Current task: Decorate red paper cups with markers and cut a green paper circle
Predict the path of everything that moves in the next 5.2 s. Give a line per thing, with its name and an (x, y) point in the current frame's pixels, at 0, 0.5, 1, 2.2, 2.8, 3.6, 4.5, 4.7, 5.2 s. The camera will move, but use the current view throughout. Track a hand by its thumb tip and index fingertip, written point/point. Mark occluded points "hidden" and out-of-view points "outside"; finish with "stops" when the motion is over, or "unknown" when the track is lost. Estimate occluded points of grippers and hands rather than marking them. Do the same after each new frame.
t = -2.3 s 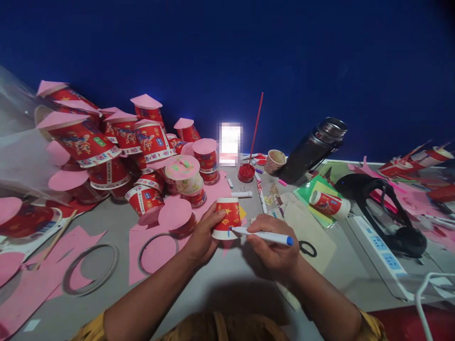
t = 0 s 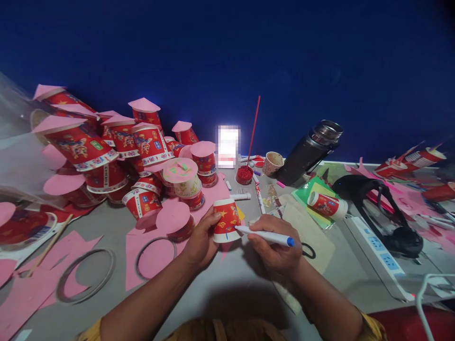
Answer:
white marker with blue end: (265, 235) (265, 235) (265, 235) (265, 239) (265, 237) (266, 238) (263, 240) stops
right hand: (252, 231)/(248, 232) (253, 231)/(249, 233) (252, 231)/(251, 234) (253, 235)/(251, 244) (254, 232)/(250, 239) (253, 232)/(250, 240) (252, 238)/(247, 243) (248, 241)/(246, 250) (248, 242)/(246, 250)

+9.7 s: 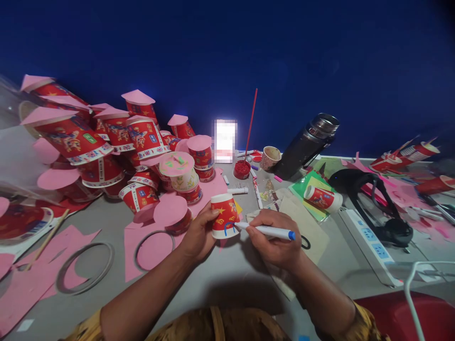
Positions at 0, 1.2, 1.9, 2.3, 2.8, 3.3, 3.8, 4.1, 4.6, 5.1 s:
right hand: (248, 224)/(249, 232) (251, 225)/(252, 235) (251, 224)/(250, 232) (250, 223)/(250, 229) (249, 224)/(250, 231) (250, 222)/(250, 230) (248, 224)/(248, 231) (246, 228)/(246, 236) (244, 231)/(245, 238) (243, 234)/(245, 241)

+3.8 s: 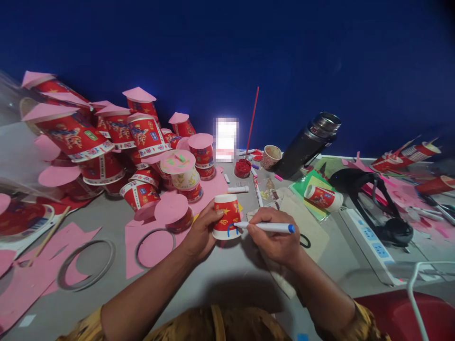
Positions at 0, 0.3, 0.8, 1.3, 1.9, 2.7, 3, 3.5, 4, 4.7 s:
left hand: (228, 212)/(231, 194) (228, 212)/(231, 197) (229, 212)/(231, 200) (227, 211)/(231, 201) (226, 210)/(230, 198) (226, 213)/(230, 197) (224, 210)/(227, 203) (223, 210)/(229, 198) (224, 212)/(230, 202) (229, 212)/(232, 196)
right hand: (249, 222)/(249, 229) (247, 226)/(247, 234) (246, 229)/(246, 236) (244, 232)/(246, 239) (248, 227)/(249, 232) stops

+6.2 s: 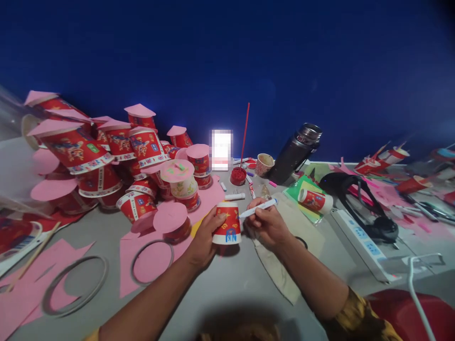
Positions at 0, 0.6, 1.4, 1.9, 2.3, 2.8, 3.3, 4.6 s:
white marker with blue end: (259, 208) (262, 231) (262, 232) (260, 237) (260, 239) (261, 235) (262, 234) (264, 212)
right hand: (255, 210)/(252, 210) (245, 232)/(246, 234) (245, 232)/(247, 237) (243, 238)/(243, 242) (243, 241)/(244, 247) (246, 237)/(246, 243) (246, 235)/(247, 240) (254, 207)/(253, 214)

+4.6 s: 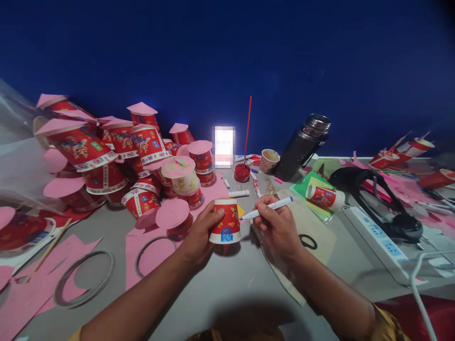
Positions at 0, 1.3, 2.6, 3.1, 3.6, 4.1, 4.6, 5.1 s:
white marker with blue end: (267, 208) (253, 249) (256, 247) (262, 246) (263, 245) (263, 243) stops
right hand: (256, 203)/(256, 211) (230, 242)/(236, 253) (233, 235)/(234, 248) (239, 237)/(237, 241) (240, 236)/(239, 241) (244, 235)/(240, 242) (247, 234)/(244, 239) (246, 234)/(243, 240)

